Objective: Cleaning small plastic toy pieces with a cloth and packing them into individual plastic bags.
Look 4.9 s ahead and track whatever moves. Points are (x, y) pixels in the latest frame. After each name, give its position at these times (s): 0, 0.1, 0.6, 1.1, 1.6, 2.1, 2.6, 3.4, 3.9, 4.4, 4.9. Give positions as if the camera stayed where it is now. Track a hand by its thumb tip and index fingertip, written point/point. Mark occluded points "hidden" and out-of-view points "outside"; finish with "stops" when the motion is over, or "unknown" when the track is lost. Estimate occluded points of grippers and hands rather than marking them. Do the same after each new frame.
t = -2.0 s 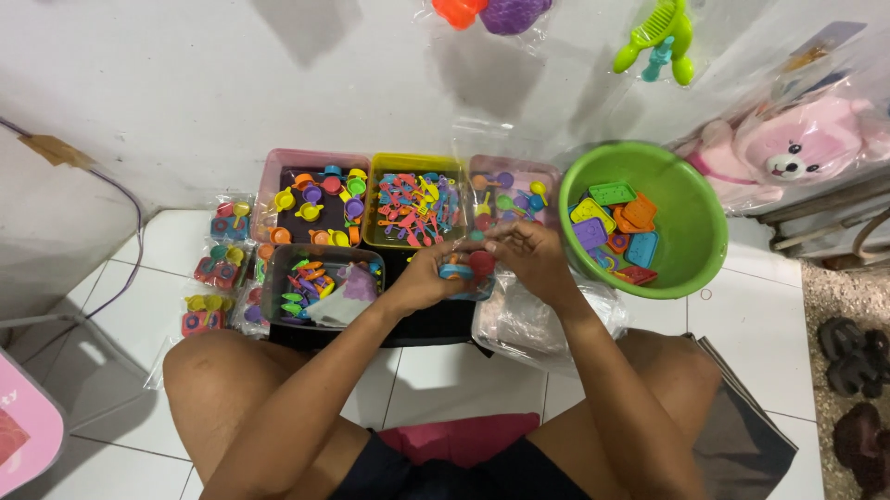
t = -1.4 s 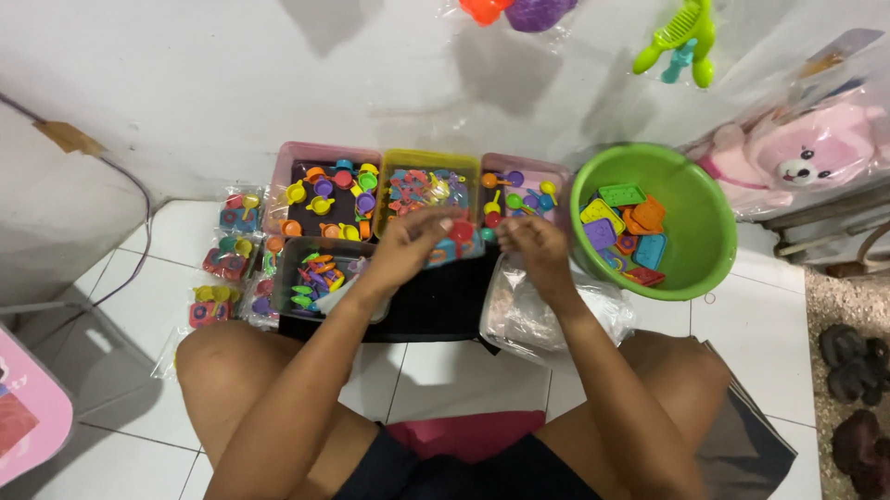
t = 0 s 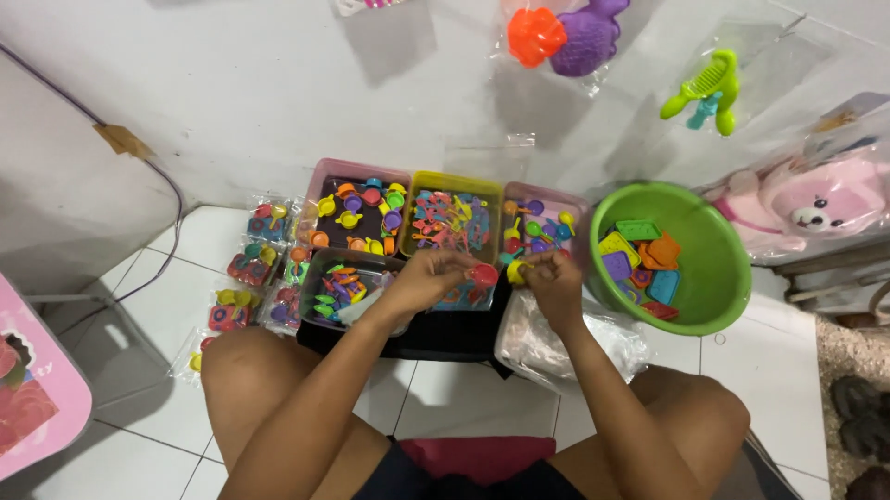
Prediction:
clear plastic bag with blue toy stove and red pan: (470, 281) (477, 285) (505, 313) (514, 329) (516, 328) (522, 323) (524, 321) (523, 323) (523, 324) (519, 315) (518, 309)
small yellow toy pot: (516, 272) (520, 261) (590, 233) (588, 243) (574, 253) (569, 260) (570, 260) (576, 260) (553, 282) (534, 272) (532, 268)
left hand: (464, 277)/(475, 266) (474, 278)/(480, 270) (499, 312)/(509, 301) (505, 335)/(513, 328) (506, 333)/(519, 316) (509, 330)/(525, 297) (508, 329)/(532, 288) (505, 330)/(527, 292) (506, 331)/(525, 292) (510, 319)/(525, 280) (516, 295)/(526, 283)
right hand: (520, 270)/(524, 262) (523, 256)/(530, 249) (603, 231)/(610, 228) (608, 226)/(600, 222) (581, 251)/(586, 241) (582, 246)/(576, 243) (583, 247)/(577, 247) (577, 253)/(577, 245) (573, 259)/(570, 255) (550, 274)/(563, 230) (533, 282)/(538, 245)

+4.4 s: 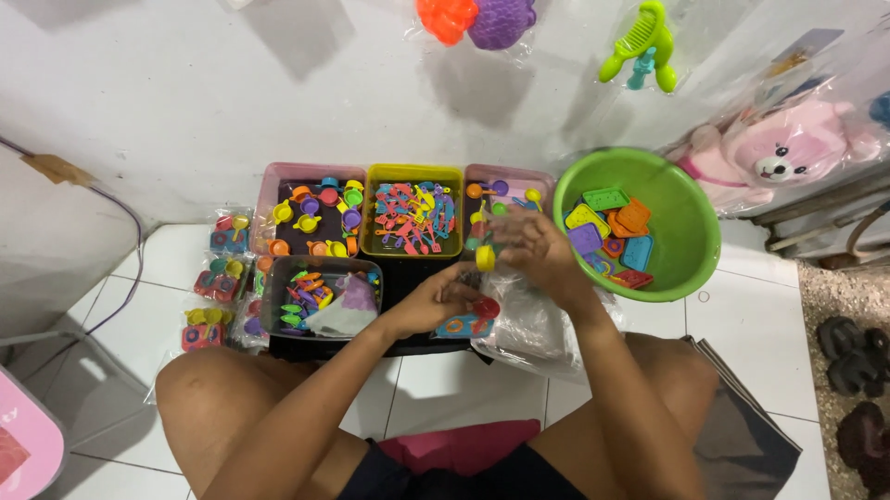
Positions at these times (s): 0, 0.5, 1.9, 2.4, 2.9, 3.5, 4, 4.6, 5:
clear plastic bag with blue toy stove and red pan: (474, 301) (473, 296) (464, 265) (460, 269) (459, 270) (456, 267) (455, 271) (461, 273) (472, 280)
small yellow toy pot: (485, 257) (483, 252) (465, 247) (464, 248) (459, 249) (455, 249) (452, 255) (469, 252) (469, 278)
left hand: (468, 307)/(481, 265) (470, 282)/(482, 268) (451, 265)/(451, 254) (452, 261)/(453, 246) (462, 263)/(454, 241) (452, 255)/(447, 238) (457, 261)/(450, 241) (471, 298)/(460, 242) (461, 301)/(465, 284)
right hand: (498, 257)/(508, 211) (483, 267)/(486, 229) (477, 258)/(484, 239) (476, 254)/(482, 245) (479, 253)/(480, 245) (467, 263)/(472, 246) (466, 265)/(472, 256) (490, 243)/(497, 237) (495, 240)/(501, 220)

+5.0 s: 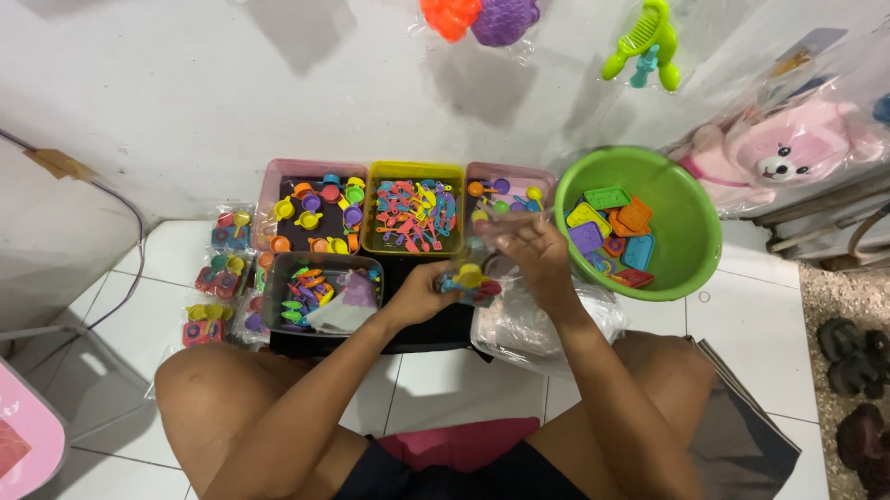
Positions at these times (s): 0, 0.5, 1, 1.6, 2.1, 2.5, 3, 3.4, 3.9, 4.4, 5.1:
clear plastic bag with blue toy stove and red pan: (473, 278) (472, 273) (468, 263) (465, 256) (462, 254) (463, 257) (462, 254) (460, 250) (458, 248) stops
small yellow toy pot: (470, 275) (465, 264) (456, 254) (455, 247) (450, 244) (456, 252) (454, 254) (449, 251) stops
left hand: (462, 299)/(466, 282) (469, 289)/(470, 258) (466, 274)/(463, 246) (465, 267)/(460, 237) (457, 264)/(454, 235) (459, 267)/(461, 242) (439, 242)/(448, 232) (436, 241)/(439, 230) (433, 237)/(421, 218) (438, 243)/(436, 226) (433, 242)/(433, 231)
right hand: (496, 237)/(502, 218) (476, 260)/(480, 246) (486, 240)/(490, 230) (474, 270)/(489, 210) (473, 263)/(482, 215) (494, 234)/(494, 222) (491, 237)/(494, 230) (491, 240)/(494, 229) (493, 237)/(504, 231) (485, 243)/(491, 231) (485, 243)/(491, 228)

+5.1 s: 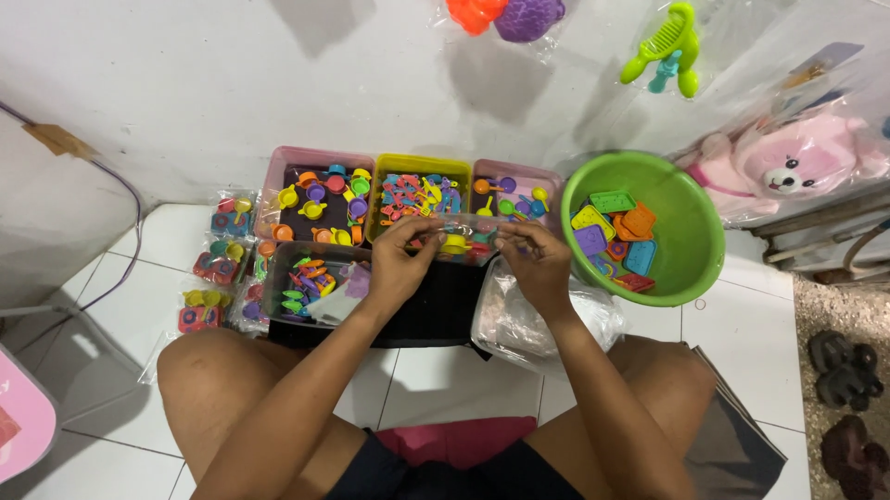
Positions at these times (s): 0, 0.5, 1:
clear plastic bag with blue toy stove and red pan: (466, 240) (468, 244) (471, 264)
small yellow toy pot: (453, 243) (455, 243) (465, 260)
left hand: (443, 237)/(444, 226) (439, 240)/(441, 235) (472, 283)/(464, 230)

